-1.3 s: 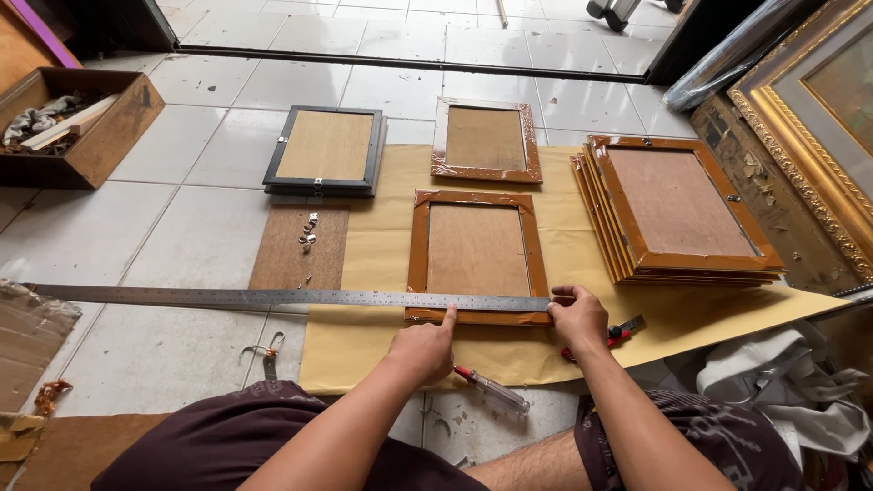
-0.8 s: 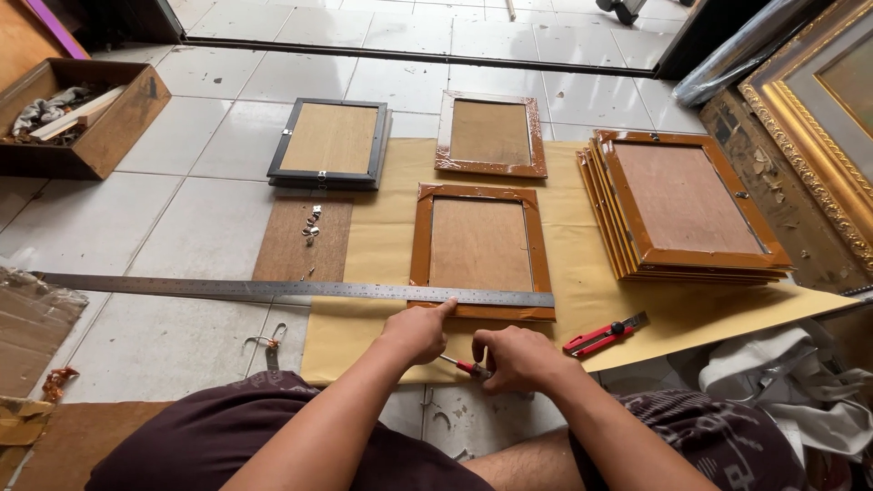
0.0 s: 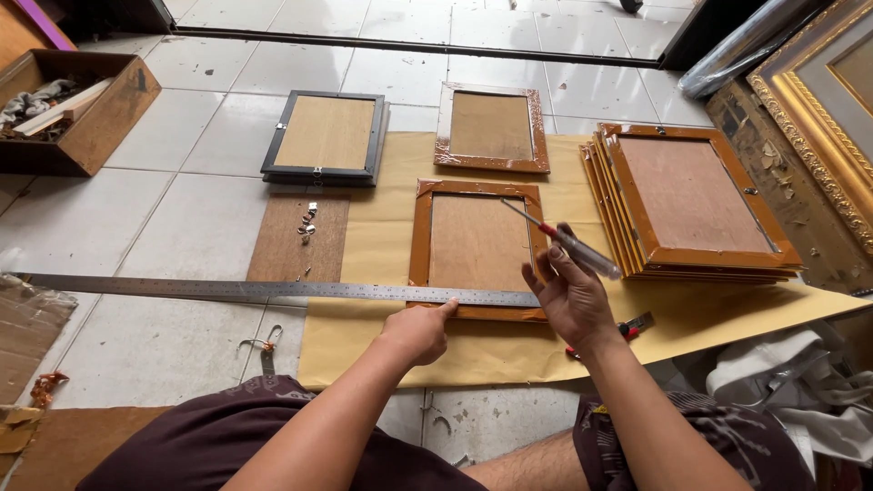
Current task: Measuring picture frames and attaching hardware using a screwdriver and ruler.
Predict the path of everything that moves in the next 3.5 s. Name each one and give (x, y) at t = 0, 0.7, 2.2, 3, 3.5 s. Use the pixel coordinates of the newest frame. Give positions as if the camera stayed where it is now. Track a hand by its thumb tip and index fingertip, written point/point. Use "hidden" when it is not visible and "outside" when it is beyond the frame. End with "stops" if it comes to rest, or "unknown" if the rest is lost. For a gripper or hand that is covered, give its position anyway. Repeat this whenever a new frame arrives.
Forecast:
screwdriver with clear and red handle: (562, 240) (548, 275) (518, 274) stops
right hand: (552, 254)/(560, 228) (505, 281)/(509, 276) (493, 289)/(493, 292) stops

